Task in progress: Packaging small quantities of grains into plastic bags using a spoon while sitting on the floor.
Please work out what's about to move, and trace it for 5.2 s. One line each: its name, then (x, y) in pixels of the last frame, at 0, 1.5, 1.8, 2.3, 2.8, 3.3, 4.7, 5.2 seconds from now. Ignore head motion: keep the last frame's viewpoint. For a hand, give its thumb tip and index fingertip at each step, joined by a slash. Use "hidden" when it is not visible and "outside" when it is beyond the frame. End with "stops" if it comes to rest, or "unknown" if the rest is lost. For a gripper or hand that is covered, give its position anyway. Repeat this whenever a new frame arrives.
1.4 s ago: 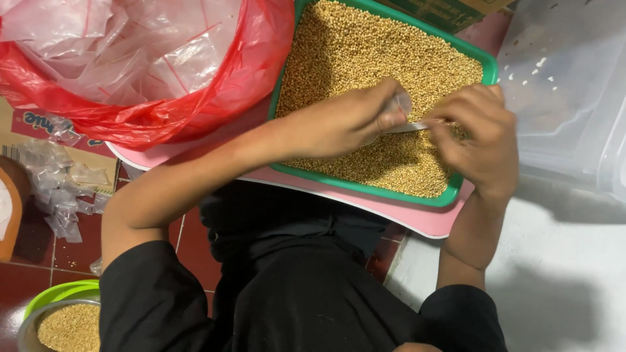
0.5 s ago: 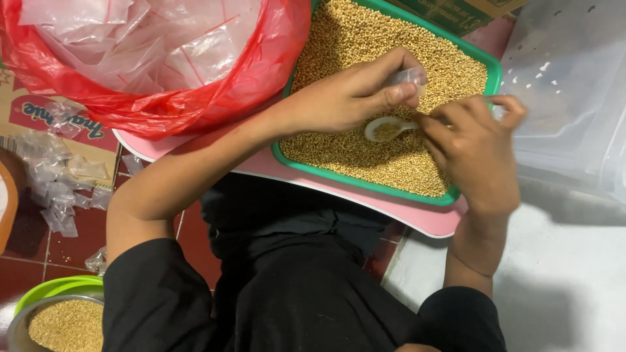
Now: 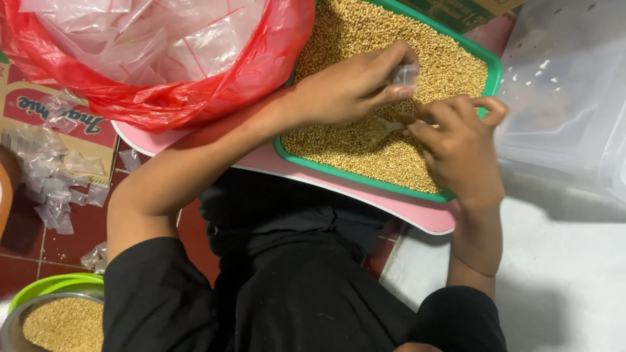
white plastic spoon: (399, 126) (448, 106) (477, 103) (405, 135) (396, 126) stops
small clear zip bag: (404, 77) (401, 105) (408, 94) (397, 58) (407, 79) (398, 83) hidden hidden
left hand: (409, 97)/(406, 76) (400, 105)/(400, 113) (401, 92)/(416, 102) (386, 41)/(431, 51) (404, 96)/(436, 64) (400, 99)/(404, 82) (340, 67)/(353, 57) unknown
right hand: (406, 131)/(403, 124) (483, 83)/(472, 79) (526, 105)/(510, 96) (413, 135)/(408, 124) (421, 84)/(430, 78) (411, 96)/(417, 95) (557, 173)/(550, 136) (409, 144)/(400, 126)

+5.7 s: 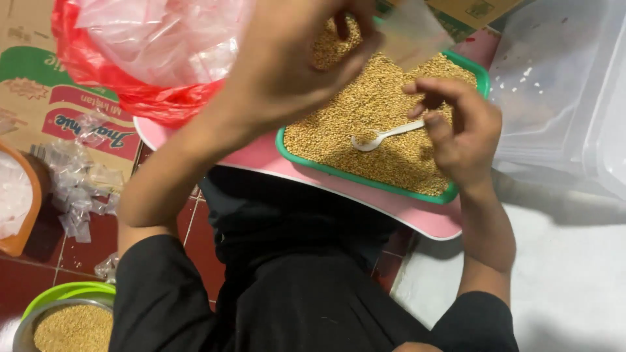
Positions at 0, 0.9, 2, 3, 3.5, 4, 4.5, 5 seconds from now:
white plastic spoon: (393, 132) (393, 132) (393, 132) (372, 130) (441, 126) (439, 118) (432, 114) (467, 124)
small clear zip bag: (411, 34) (410, 95) (393, 108) (395, 85) (381, 94) (384, 117) (388, 120) (396, 92)
left hand: (370, 42)/(365, 24) (398, 102)/(420, 66) (393, 132)/(406, 95) (391, 102)/(409, 67) (384, 118)/(390, 86) (385, 138)/(385, 117) (385, 140)/(379, 120) (389, 108)/(407, 88)
right hand: (428, 116)/(420, 90) (430, 97)/(425, 94) (417, 130)/(414, 131) (378, 138)/(374, 129) (457, 131)/(459, 117) (476, 120)/(459, 109) (467, 110)/(451, 101) (496, 123)/(485, 118)

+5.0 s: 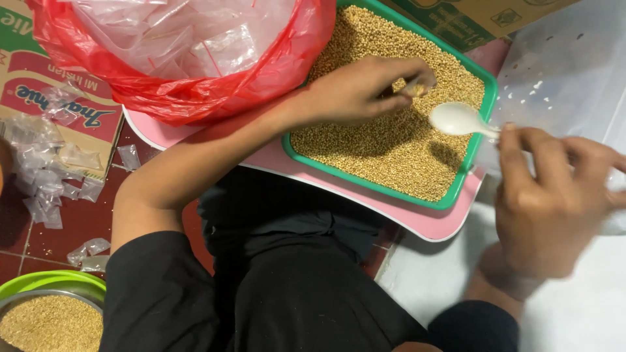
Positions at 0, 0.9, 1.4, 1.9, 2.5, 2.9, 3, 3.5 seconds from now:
white plastic spoon: (485, 129) (404, 128) stops
small clear zip bag: (413, 88) (424, 83) (430, 93) (432, 93) (419, 101) (418, 97) (417, 98) (416, 102)
left hand: (402, 104)/(425, 85) (419, 85)/(435, 62) (424, 88)/(429, 78) (423, 94)/(425, 85) (421, 97)/(408, 89) (425, 90)/(412, 83) (423, 91)/(414, 82) (420, 95)/(409, 89)
right hand: (513, 130)/(502, 124) (439, 88)/(445, 92) (441, 92)/(454, 77) (422, 100)/(445, 79) (426, 90)/(423, 101) (422, 97)/(429, 97) (415, 97)/(424, 98) (423, 92)/(426, 99)

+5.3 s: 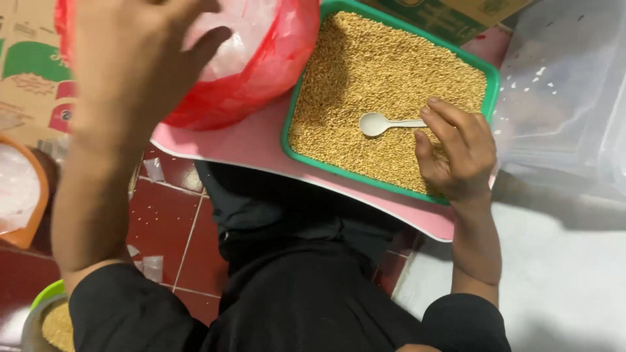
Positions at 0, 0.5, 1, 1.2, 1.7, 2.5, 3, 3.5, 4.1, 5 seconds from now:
small clear zip bag: hidden hidden hidden hidden hidden hidden (415, 81) (413, 90) (424, 82) (427, 80)
right hand: (419, 125)/(424, 111) (410, 129)/(408, 113) (406, 133)/(405, 115) (409, 135)/(409, 118) (429, 84)/(428, 71) (420, 85)/(425, 84) (437, 86)/(428, 101) (423, 76)/(431, 95) (436, 89)/(450, 83) (433, 90)/(436, 80)

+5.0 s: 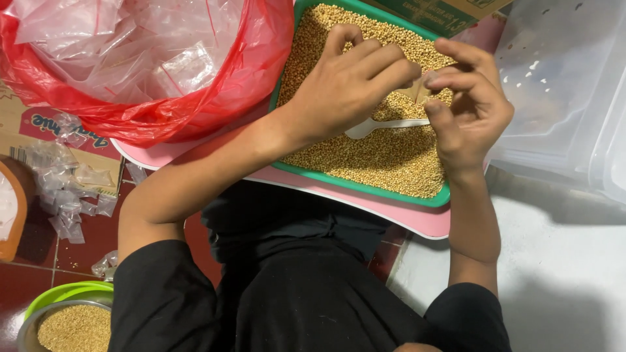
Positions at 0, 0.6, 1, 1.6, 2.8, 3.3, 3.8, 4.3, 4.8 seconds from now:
white plastic spoon: (388, 124) (388, 124) (388, 124) (388, 124) (355, 122) (425, 122) (449, 104) (445, 103) (438, 103)
small clear zip bag: (419, 87) (425, 85) (428, 73) (413, 89) (406, 49) (389, 74) (391, 103) stops
left hand: (404, 86)/(412, 70) (397, 80)/(429, 50) (402, 52)/(409, 32) (407, 78)/(409, 59) (410, 71)/(415, 38) (399, 96)/(402, 70) (391, 125)/(393, 104) (390, 125)/(382, 112) (392, 124)/(386, 110)
right hand: (426, 98)/(429, 85) (442, 92)/(437, 91) (456, 82)/(455, 79) (431, 90)/(426, 81) (361, 121)/(362, 119) (444, 123)/(441, 114) (468, 108)/(471, 93) (481, 99)/(466, 88) (465, 89)/(463, 88)

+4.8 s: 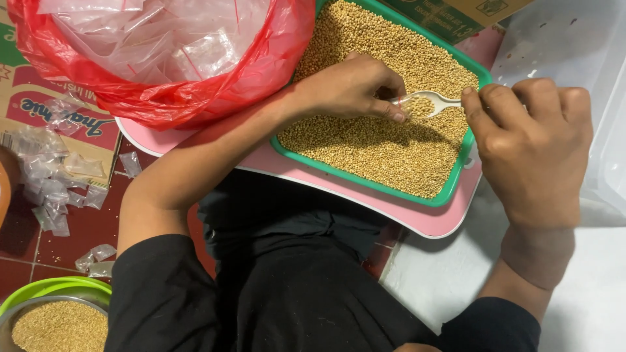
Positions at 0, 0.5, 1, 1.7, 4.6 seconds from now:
white plastic spoon: (450, 103) (458, 100) (398, 127) (391, 123) (391, 123)
small clear zip bag: (397, 104) (399, 99) (401, 62) (413, 75) hidden
left hand: (398, 123)/(392, 108) (402, 119)/(412, 101) (407, 46)/(429, 49) (415, 70)/(450, 42) outside
right hand: (476, 90)/(474, 89) (479, 85)/(482, 82) (413, 133)/(408, 112) (427, 77)/(434, 75) (416, 114)/(415, 104)

